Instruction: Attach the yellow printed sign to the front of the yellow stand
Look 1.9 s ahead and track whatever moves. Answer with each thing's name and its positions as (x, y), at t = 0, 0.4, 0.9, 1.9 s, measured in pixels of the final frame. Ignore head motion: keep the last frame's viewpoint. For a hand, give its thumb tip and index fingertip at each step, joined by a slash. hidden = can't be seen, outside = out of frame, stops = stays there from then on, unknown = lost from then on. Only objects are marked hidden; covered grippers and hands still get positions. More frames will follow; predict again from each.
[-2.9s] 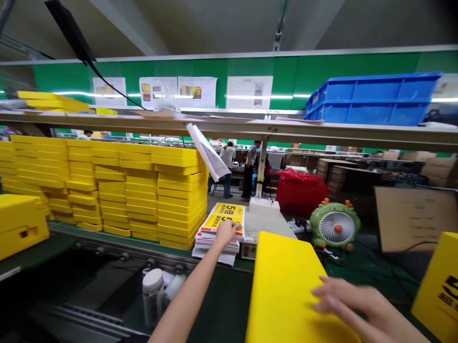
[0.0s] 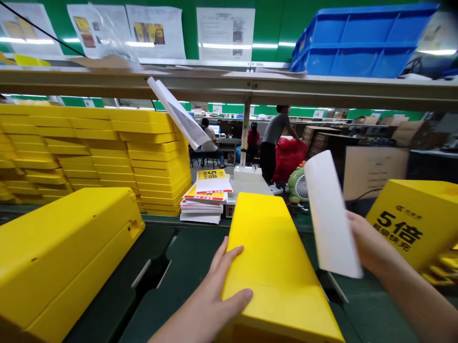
yellow printed sign: (331, 215) (271, 215) (267, 224) (266, 221)
yellow plastic stand: (272, 267) (271, 285) stops
left hand: (248, 288)/(239, 250) (246, 218)/(241, 205) (243, 228)/(238, 220) (244, 227)/(238, 221)
right hand: (323, 213)/(321, 220) (296, 216)/(294, 221) (290, 219)/(292, 225) (288, 217)/(290, 223)

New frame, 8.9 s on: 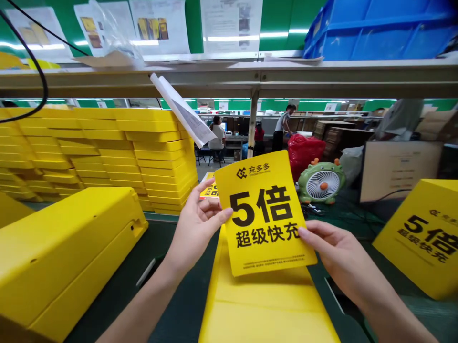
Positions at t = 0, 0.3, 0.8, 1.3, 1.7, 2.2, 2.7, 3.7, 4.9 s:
yellow printed sign: (263, 213) (263, 224) (261, 231) (260, 230) (259, 229) (258, 216) (266, 211) (263, 224) (261, 222)
left hand: (233, 213)/(215, 183) (234, 219)/(219, 181) (238, 220)/(231, 192) (240, 222)/(235, 199) (241, 220)/(236, 201) (235, 220)/(233, 200) (236, 206)/(232, 189) (238, 222)/(235, 197) (237, 221)/(236, 200)
right hand: (302, 230)/(290, 219) (295, 242)/(285, 233) (293, 244)/(291, 237) (289, 245)/(288, 248) (289, 243)/(285, 232) (291, 232)/(294, 218) (289, 225)/(289, 226) (292, 240)/(285, 238) (289, 238)/(283, 235)

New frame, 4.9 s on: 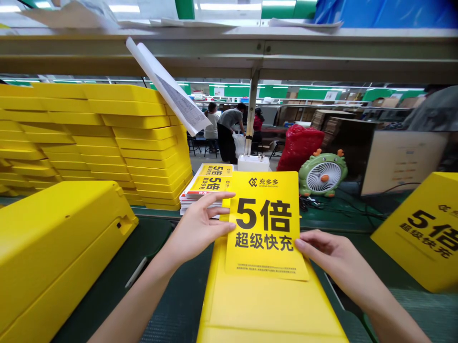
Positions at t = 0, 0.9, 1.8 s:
left hand: (237, 224)/(235, 198) (235, 226)/(233, 201) (251, 242)/(251, 194)
right hand: (297, 242)/(288, 237) (313, 257)/(302, 238) (292, 178)/(283, 178)

